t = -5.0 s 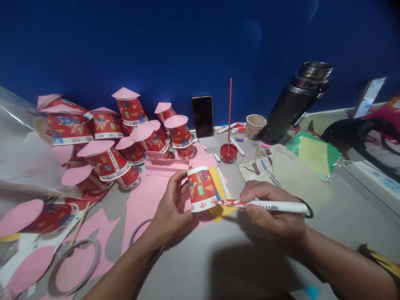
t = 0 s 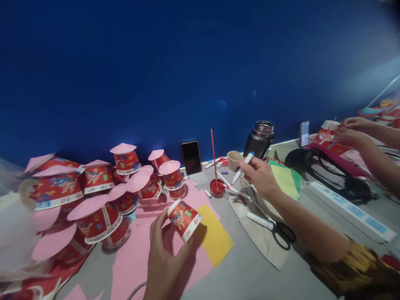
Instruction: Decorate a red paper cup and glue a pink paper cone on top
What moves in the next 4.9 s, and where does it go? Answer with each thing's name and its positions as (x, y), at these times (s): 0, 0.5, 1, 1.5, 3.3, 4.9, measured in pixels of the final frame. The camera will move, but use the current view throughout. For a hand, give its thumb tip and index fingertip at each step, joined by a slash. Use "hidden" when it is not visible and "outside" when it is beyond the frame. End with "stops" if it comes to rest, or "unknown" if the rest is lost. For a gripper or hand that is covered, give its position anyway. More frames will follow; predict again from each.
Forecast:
red patterned paper cup: (184, 220) (186, 220) (188, 219) (204, 233) (207, 230) (190, 231)
white marker with blue end: (242, 167) (235, 171) (242, 200) (248, 207) (220, 231) hidden
right hand: (238, 162)/(240, 165) (236, 163)/(233, 171) (239, 194)/(236, 202) (238, 208)/(232, 195) (218, 275)/(210, 210) unknown

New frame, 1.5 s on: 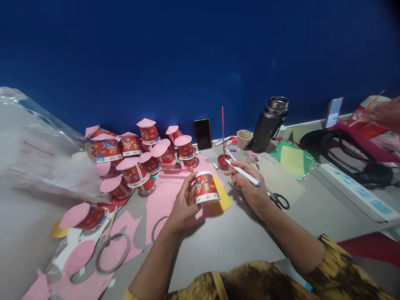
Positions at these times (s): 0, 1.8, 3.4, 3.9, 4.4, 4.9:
red patterned paper cup: (206, 188) (209, 187) (196, 187) stops
white marker with blue end: (244, 173) (219, 189) hidden (230, 203) stops
right hand: (235, 172)/(232, 164) (214, 215)/(213, 174) unknown

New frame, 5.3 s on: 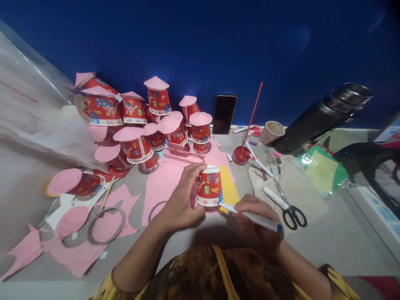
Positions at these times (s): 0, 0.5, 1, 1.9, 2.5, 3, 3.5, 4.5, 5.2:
white marker with blue end: (251, 217) (253, 217) (250, 215) (248, 217) (246, 218) (247, 220) (244, 220) (249, 218) (249, 218)
left hand: (199, 203)/(209, 167) (201, 203)/(210, 167) (202, 203)/(210, 169) (205, 204)/(213, 172) stops

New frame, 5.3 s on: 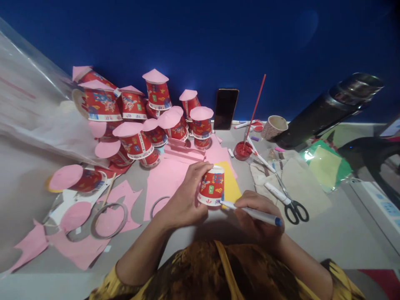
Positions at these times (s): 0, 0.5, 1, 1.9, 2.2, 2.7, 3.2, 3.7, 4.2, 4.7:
white marker with blue end: (251, 212) (259, 217) (247, 216) (245, 219) (243, 221) (247, 218) (248, 219) (246, 216) (247, 220) (245, 222)
right hand: (238, 209)/(235, 209) (243, 212)/(242, 214) (235, 211)/(232, 212) (233, 214)/(229, 215) (231, 215)/(227, 216) (235, 213)/(232, 213) (235, 212)/(233, 215) (234, 213)/(233, 215) (234, 215)/(233, 218) (231, 217)/(230, 221)

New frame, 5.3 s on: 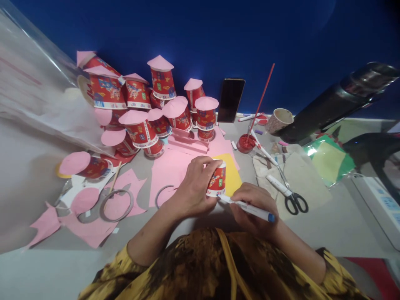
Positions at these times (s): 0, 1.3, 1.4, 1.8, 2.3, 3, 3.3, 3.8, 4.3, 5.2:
white marker with blue end: (247, 208) (249, 208) (249, 208) (261, 202) (256, 205) (243, 207) (242, 206) (251, 206) (248, 207) (244, 210)
left hand: (212, 193)/(223, 163) (212, 194)/(223, 163) (213, 194)/(223, 163) (220, 194)/(219, 158) (225, 199)/(219, 161) (221, 194)/(220, 163) (220, 195)/(220, 162) (225, 201)/(219, 161) (222, 195)/(219, 160) (222, 197)/(222, 163)
right hand: (234, 204)/(232, 206) (235, 204)/(235, 208) (235, 204)/(235, 208) (248, 196)/(244, 199) (244, 201)/(238, 200) (230, 205)/(229, 206) (229, 205)/(229, 206) (237, 202)/(236, 205) (234, 203)/(233, 207) (232, 205)/(230, 208)

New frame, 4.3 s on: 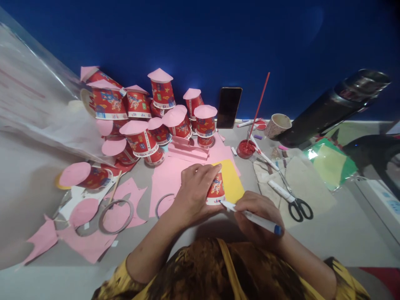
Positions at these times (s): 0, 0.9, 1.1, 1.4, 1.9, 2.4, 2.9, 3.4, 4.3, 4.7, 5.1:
white marker with blue end: (251, 216) (247, 219) (251, 218) (252, 218) (248, 216) (256, 219) (254, 215) (251, 213) (250, 213) (250, 214) (267, 206)
left hand: (224, 203)/(220, 167) (224, 205)/(223, 170) (227, 206)/(222, 169) (226, 207)/(221, 169) (226, 206)/(223, 170) (227, 206)/(221, 166) (226, 207)/(222, 168) (226, 205)/(224, 170) (226, 206)/(225, 171) (225, 207)/(225, 171) (229, 215)/(223, 167)
right hand: (237, 212)/(236, 216) (234, 214)/(233, 218) (237, 213)/(236, 218) (237, 212)/(237, 216) (236, 214)/(235, 218) (241, 214)/(241, 219) (241, 212)/(240, 218) (238, 210)/(239, 219) (237, 211)/(237, 219) (238, 209)/(236, 218) (252, 203)/(246, 202)

